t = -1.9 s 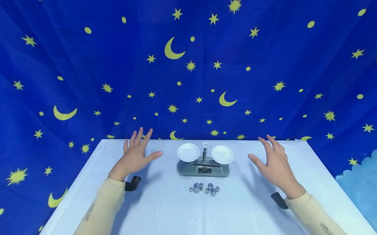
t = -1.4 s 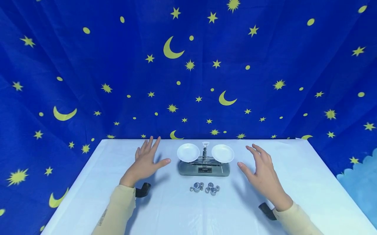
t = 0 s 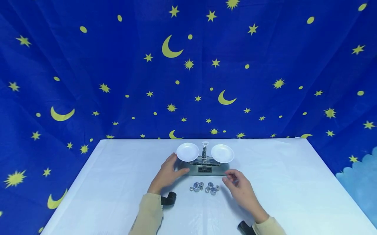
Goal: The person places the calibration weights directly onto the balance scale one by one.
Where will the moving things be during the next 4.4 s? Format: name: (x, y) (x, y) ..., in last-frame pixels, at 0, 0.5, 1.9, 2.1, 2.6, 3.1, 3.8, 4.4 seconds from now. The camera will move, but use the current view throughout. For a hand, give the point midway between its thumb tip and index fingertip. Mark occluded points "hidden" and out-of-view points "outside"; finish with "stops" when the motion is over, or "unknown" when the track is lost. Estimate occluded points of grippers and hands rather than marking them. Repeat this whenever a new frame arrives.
small steel calibration weight: (217, 188) (217, 188) (217, 188) (217, 188) (218, 186) (220, 182) (223, 176) (223, 167)
right hand: (223, 176) (218, 184) (216, 188) (216, 187) (217, 184) (220, 181) (222, 175) (223, 166)

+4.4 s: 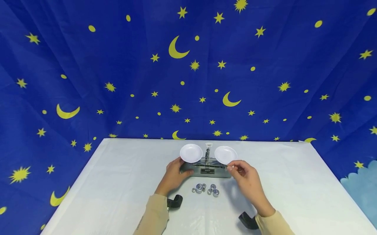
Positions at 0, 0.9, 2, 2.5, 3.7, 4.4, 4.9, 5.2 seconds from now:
small steel calibration weight: (227, 168) (228, 157) (227, 153) stops
right hand: (226, 168) (229, 155) (228, 151) (227, 151) (226, 154) (218, 161) (213, 167) (212, 170)

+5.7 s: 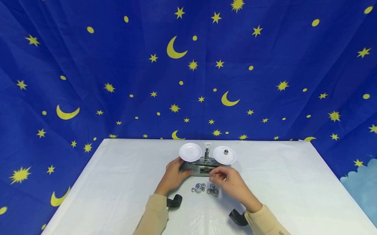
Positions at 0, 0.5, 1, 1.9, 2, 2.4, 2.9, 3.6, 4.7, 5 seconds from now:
medium steel calibration weight: (212, 187) (212, 187) (212, 187) (212, 187) (212, 187) (211, 186) (211, 185) (212, 178) (226, 161) (228, 158)
right hand: (208, 178) (209, 182) (211, 185) (211, 187) (211, 187) (211, 185) (211, 183) (212, 178) (227, 160) (230, 156)

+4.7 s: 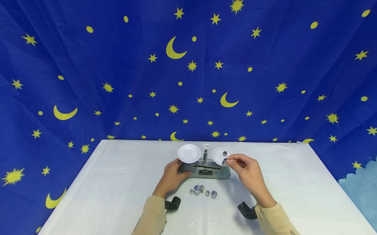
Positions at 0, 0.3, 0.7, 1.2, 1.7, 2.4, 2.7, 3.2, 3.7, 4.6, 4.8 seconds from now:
right hand: (226, 161) (229, 158) (229, 155) (229, 156) (228, 157) (228, 158) (228, 158) (229, 156) (226, 158) (216, 179) (215, 183)

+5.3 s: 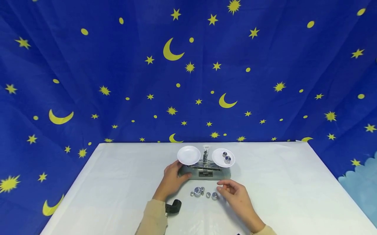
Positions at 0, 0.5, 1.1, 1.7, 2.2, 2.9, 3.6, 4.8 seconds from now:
right hand: (216, 187) (215, 190) (213, 192) (213, 195) (213, 195) (214, 195) (214, 194) (214, 190)

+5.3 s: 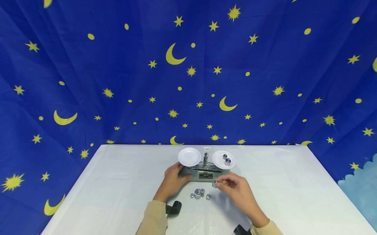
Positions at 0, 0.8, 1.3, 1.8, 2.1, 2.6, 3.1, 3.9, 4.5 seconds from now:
large steel calibration weight: (216, 184) (216, 175) (216, 170) (216, 166) (216, 163) (217, 160) (218, 156) stops
right hand: (214, 184) (214, 175) (214, 170) (214, 166) (214, 164) (215, 160) (217, 155) stops

